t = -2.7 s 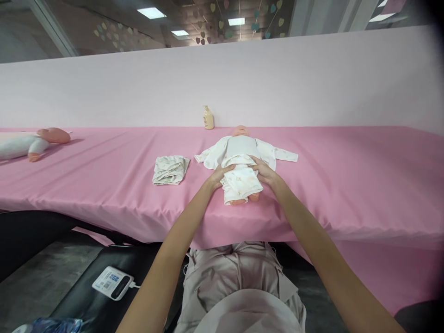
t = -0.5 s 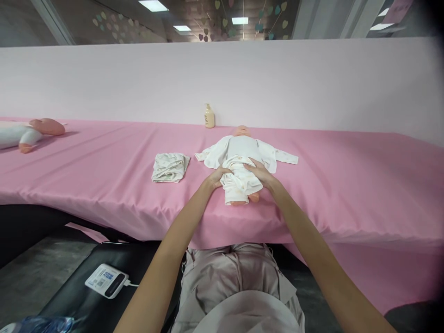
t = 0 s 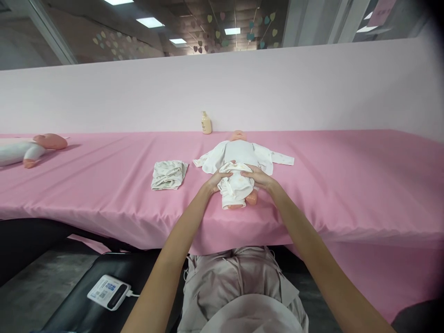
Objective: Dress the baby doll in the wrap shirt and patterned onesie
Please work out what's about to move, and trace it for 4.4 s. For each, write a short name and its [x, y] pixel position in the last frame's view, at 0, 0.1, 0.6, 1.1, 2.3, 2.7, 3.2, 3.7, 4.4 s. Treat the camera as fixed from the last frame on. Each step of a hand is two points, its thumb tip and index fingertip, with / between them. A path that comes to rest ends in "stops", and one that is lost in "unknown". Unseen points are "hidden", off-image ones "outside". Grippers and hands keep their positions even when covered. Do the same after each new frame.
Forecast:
white patterned baby pants: [236, 185] [236, 185] [239, 185] [237, 185] [236, 184] [235, 184] [242, 181] [239, 182] [244, 190]
left hand: [235, 175]/[238, 165] [235, 175]/[238, 164] [238, 179]/[241, 170] [237, 175]/[241, 168] [231, 184]/[238, 172] [229, 183]/[237, 173] [236, 183]/[239, 171] [230, 187]/[229, 173] [235, 189]/[239, 191]
right hand: [240, 177]/[236, 165] [240, 175]/[236, 165] [245, 178]/[238, 161] [242, 171]/[238, 164] [247, 176]/[240, 159] [245, 181]/[238, 162] [253, 171]/[242, 158] [256, 168]/[252, 156] [248, 172]/[249, 165]

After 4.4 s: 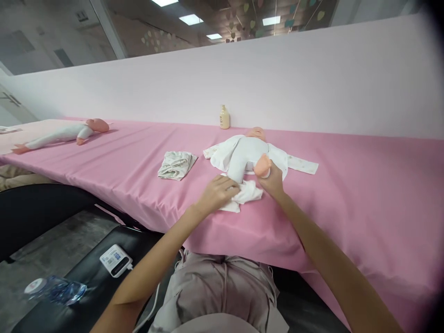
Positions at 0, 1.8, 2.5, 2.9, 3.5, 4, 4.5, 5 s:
white patterned baby pants: [244, 193] [255, 191] [237, 185] [238, 185] [238, 184] [240, 185] [238, 183] [237, 188]
left hand: [234, 190]/[239, 194] [245, 202]/[263, 191] [229, 196]/[232, 203] [225, 209]/[232, 200] [241, 203]/[233, 196] [223, 190]/[226, 184] [236, 200]/[237, 177] [234, 198]/[233, 180]

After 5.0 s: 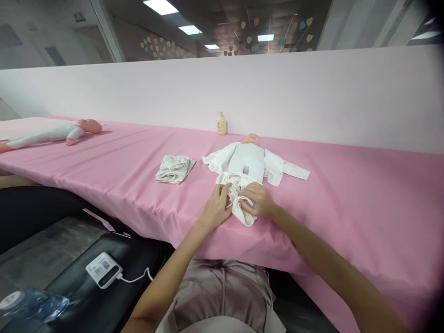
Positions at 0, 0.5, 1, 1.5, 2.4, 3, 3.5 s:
left hand: [233, 202]/[233, 185] [226, 206]/[236, 194] [239, 163]/[241, 168] [241, 188]/[237, 186] [245, 182]/[246, 181] [236, 171]/[233, 176] [231, 165]/[227, 168]
right hand: [242, 200]/[242, 202] [259, 178]/[257, 179] [251, 186]/[249, 185] [246, 192]/[244, 194] [252, 183]/[249, 180] [257, 171]/[257, 176] [260, 173]/[262, 177]

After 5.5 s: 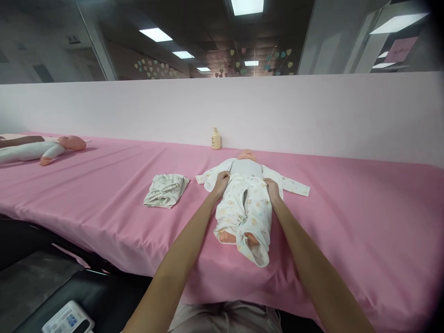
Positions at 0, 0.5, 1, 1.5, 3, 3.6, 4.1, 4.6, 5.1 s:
white baby wrap shirt: [271, 176] [271, 176] [271, 176] [271, 176] [265, 183] [252, 182] [251, 191] stops
baby doll: [246, 169] [246, 169] [247, 163] stops

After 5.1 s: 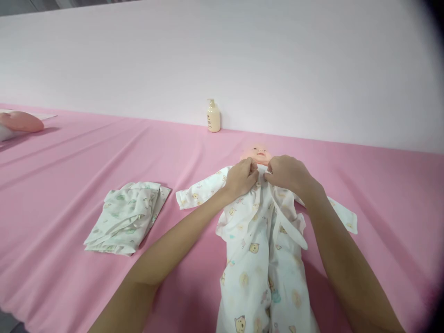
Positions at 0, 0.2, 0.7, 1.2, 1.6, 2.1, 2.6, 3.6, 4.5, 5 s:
left hand: [254, 170]/[255, 172] [254, 172]/[257, 171] [258, 170]/[259, 170] [257, 168]/[258, 168] [258, 167]/[259, 163] [255, 169]/[257, 165] [259, 184]/[263, 191] [262, 188]/[266, 188] [262, 183]/[264, 177] [257, 186]/[263, 177]
right hand: [273, 176]/[271, 175] [274, 170]/[274, 173] [268, 169]/[276, 173] [263, 171]/[264, 175] [261, 171]/[263, 173] [263, 168]/[270, 170] [269, 193]/[276, 194] [271, 186]/[266, 188] [266, 190]/[263, 191] [264, 181]/[265, 183]

